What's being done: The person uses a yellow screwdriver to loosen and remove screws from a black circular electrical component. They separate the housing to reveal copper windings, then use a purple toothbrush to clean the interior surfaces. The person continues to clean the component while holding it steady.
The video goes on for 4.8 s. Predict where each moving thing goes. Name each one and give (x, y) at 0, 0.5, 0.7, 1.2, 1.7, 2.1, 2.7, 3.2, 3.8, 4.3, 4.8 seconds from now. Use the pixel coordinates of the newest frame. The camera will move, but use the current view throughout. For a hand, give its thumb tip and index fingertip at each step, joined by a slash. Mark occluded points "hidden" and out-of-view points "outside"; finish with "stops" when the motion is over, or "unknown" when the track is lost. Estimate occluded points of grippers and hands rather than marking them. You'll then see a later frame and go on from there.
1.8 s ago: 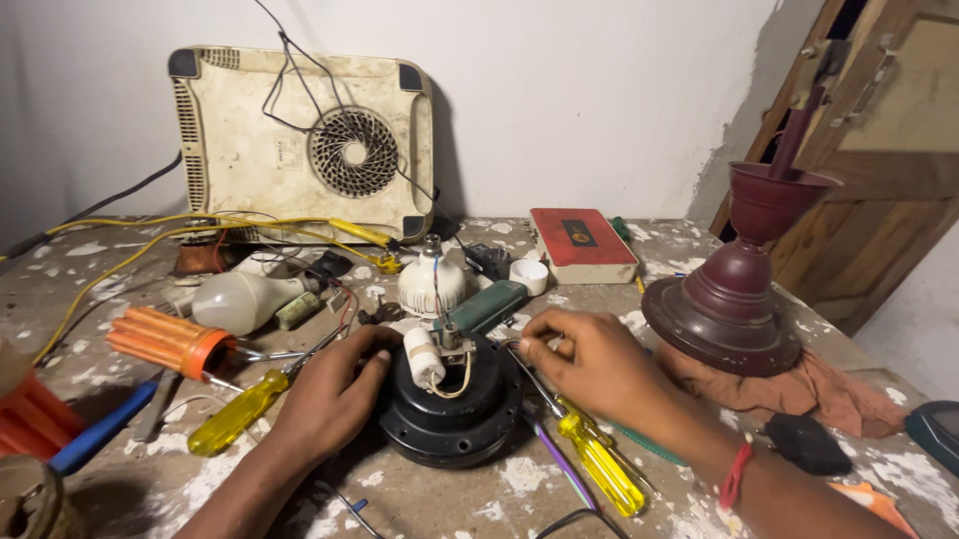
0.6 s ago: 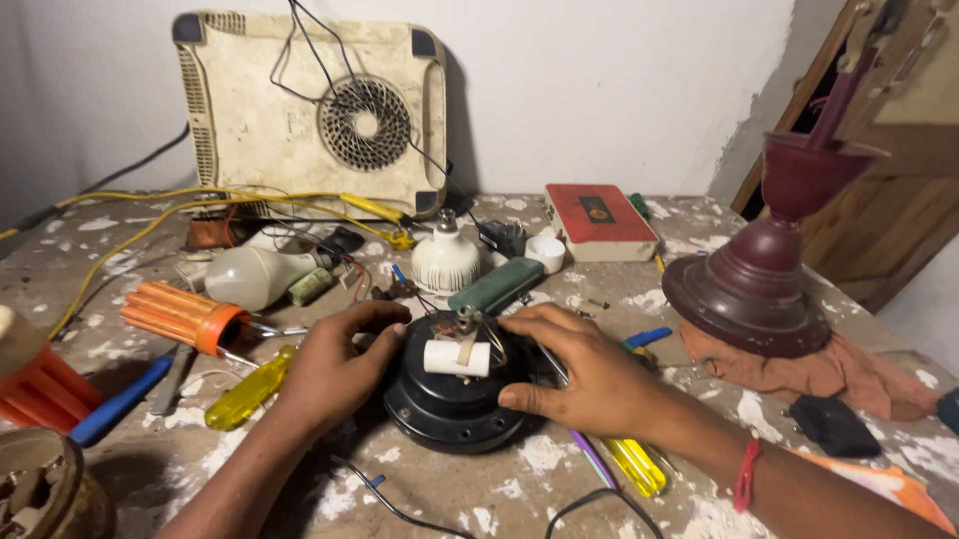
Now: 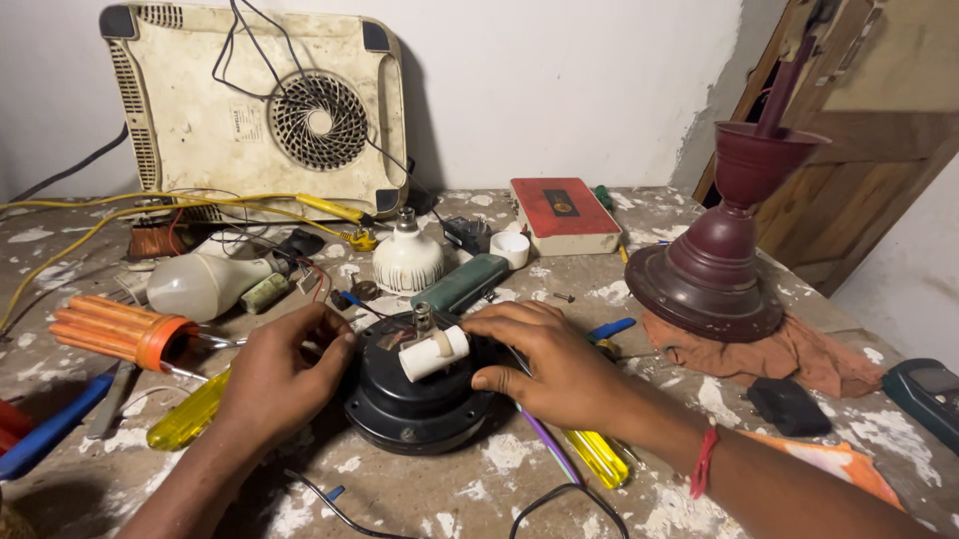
large yellow screwdriver: (590, 448) (590, 448) (590, 448) (549, 416) (538, 426) (574, 333) (533, 348) (527, 333) (493, 301) (409, 340) (409, 324)
left hand: (353, 340)/(342, 340) (345, 347)/(350, 331) (346, 348)/(352, 327) (344, 348)/(352, 321) (339, 357)/(348, 328) (347, 353)/(354, 322) (363, 335)/(353, 328) (351, 347)/(343, 334) (353, 329)/(347, 329) stops
right hand: (474, 386)/(466, 327) (481, 371)/(480, 320) (531, 378)/(549, 356) (558, 432)/(592, 407) (547, 431)/(587, 409) (562, 340)/(599, 340) (493, 380)/(520, 335) (510, 363)/(528, 317) (551, 253)/(533, 194) (456, 288)/(437, 226) (443, 271)/(441, 212)

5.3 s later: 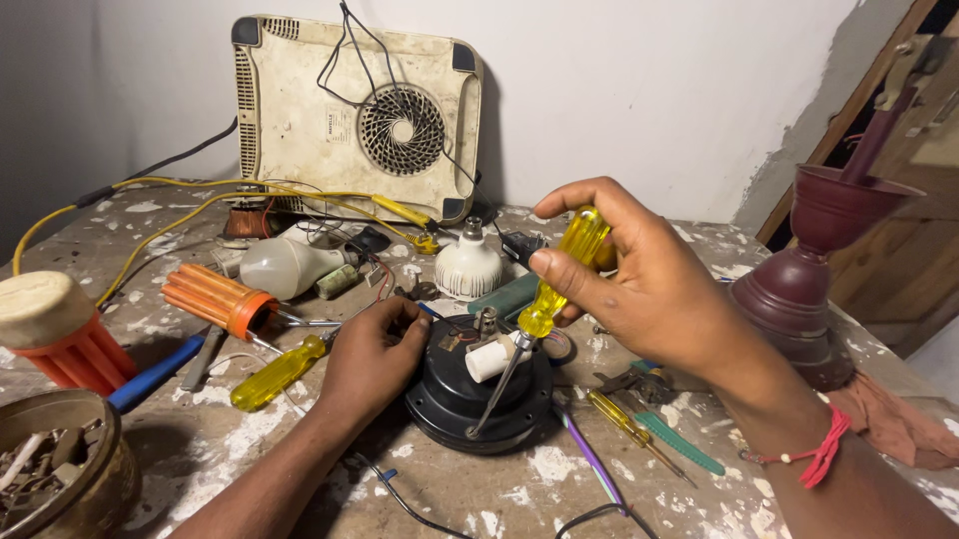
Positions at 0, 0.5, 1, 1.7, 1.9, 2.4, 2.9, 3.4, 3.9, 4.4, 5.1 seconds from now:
large yellow screwdriver: (550, 299) (545, 299) (545, 297) (540, 304) (533, 311) (532, 320) (488, 346) (507, 312) (534, 304) (537, 310) (549, 305)
left hand: (424, 322)/(418, 321) (423, 321)/(417, 322) (422, 322)/(417, 322) (425, 327)/(424, 319) (426, 328)/(425, 320) (419, 328)/(413, 326) (407, 331)/(401, 327) (411, 329)/(406, 325) (418, 328)/(407, 323) stops
right hand: (538, 262)/(536, 219) (532, 260)/(533, 224) (536, 259)/(537, 223) (505, 288)/(551, 207) (501, 298)/(544, 216) (502, 304)/(540, 221) (468, 346)/(479, 247) (500, 294)/(496, 215) (544, 264)/(523, 196) (545, 271)/(524, 199) (543, 256)/(535, 184)

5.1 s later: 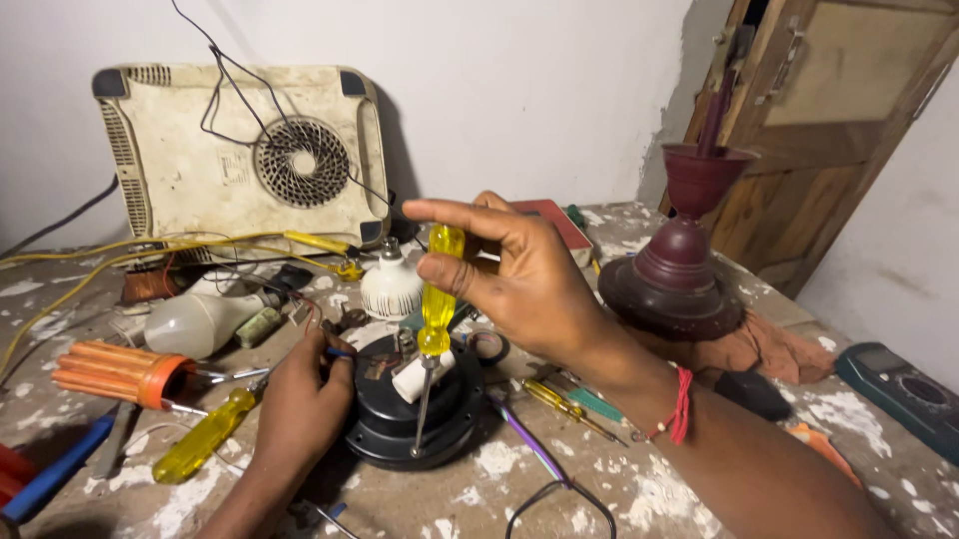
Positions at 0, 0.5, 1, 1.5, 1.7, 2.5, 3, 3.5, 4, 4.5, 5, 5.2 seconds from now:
black circular motor housing: (412, 404) (413, 402) (414, 402) (409, 404) (409, 404) (381, 406) (380, 401) (388, 400) (404, 400) (405, 398) (401, 402) (396, 407)
large yellow screwdriver: (437, 317) (432, 321) (413, 325) (401, 329) (399, 332) (396, 318) (385, 321) (379, 321) (396, 321) (406, 325) (391, 338) (376, 345)
left hand: (343, 358)/(339, 354) (345, 359)/(335, 355) (337, 357)/(331, 357) (309, 412)/(324, 358) (312, 416)/(317, 366) (318, 451)/(284, 372) (338, 473)/(295, 356) (354, 465)/(310, 348) (368, 459)/(334, 347) (372, 457)/(333, 347) (366, 466)/(327, 353) (360, 469)/(323, 356)
right hand: (422, 275)/(405, 210) (430, 272)/(405, 200) (403, 279)/(406, 230) (409, 281)/(402, 231) (406, 283)/(399, 230) (409, 271)/(405, 222) (405, 279)/(392, 228) (385, 288)/(377, 224) (397, 286)/(377, 224) (404, 290)/(385, 224) (383, 303)/(396, 248) (379, 301)/(375, 244)

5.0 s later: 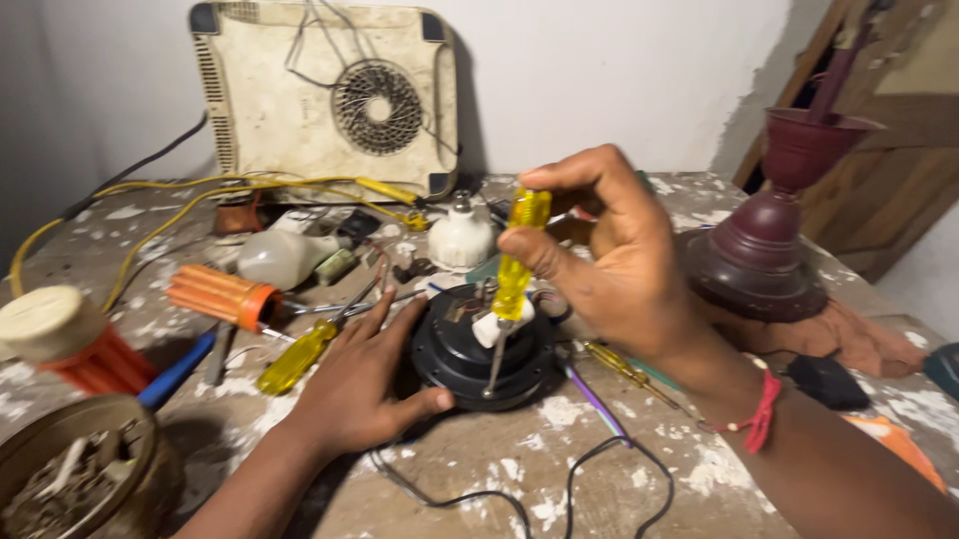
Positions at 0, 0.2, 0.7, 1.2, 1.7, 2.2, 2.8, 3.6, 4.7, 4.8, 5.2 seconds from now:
right hand: (509, 246)/(525, 193) (510, 244)/(509, 187) (506, 249)/(501, 195) (502, 251)/(495, 186) (519, 240)/(493, 174) (521, 239)/(499, 172) (541, 213)/(509, 172) (519, 224)/(513, 173) (521, 231)/(504, 184) (515, 230)/(501, 183) (521, 227)/(499, 170)

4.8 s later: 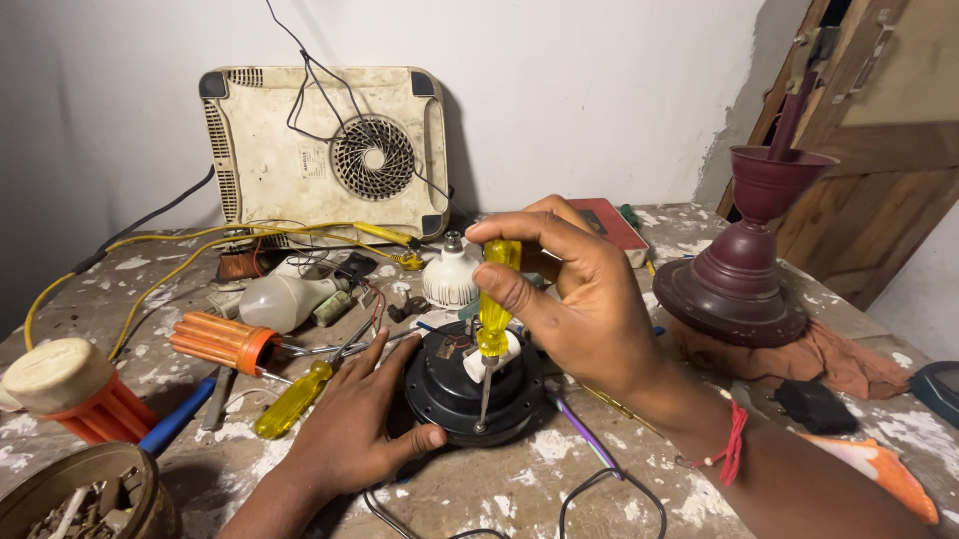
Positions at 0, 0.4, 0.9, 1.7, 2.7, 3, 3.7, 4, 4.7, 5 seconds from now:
right hand: (483, 277)/(471, 236) (488, 274)/(469, 224) (495, 269)/(481, 224) (483, 281)/(474, 230) (502, 268)/(488, 228) (494, 266)/(485, 230) (494, 265)/(506, 206) (504, 257)/(502, 220) (506, 252)/(492, 223) (497, 256)/(488, 217)

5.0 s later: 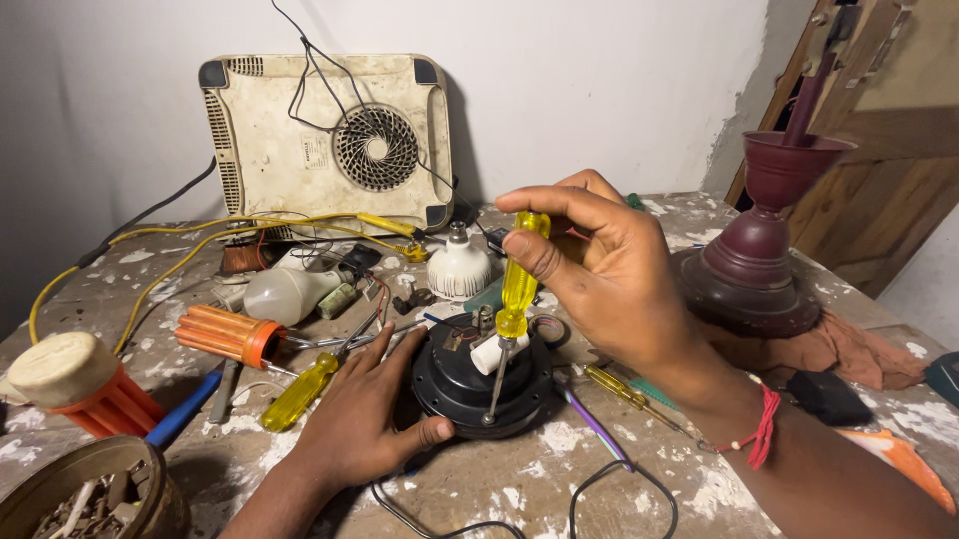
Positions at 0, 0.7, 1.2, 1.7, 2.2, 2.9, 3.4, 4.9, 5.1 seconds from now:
right hand: (508, 245)/(498, 204) (522, 239)/(508, 202) (514, 259)/(494, 217) (515, 267)/(509, 218) (534, 244)/(511, 217) (517, 253)/(499, 210) (518, 255)/(496, 213) (507, 261)/(494, 200) (528, 248)/(505, 205)

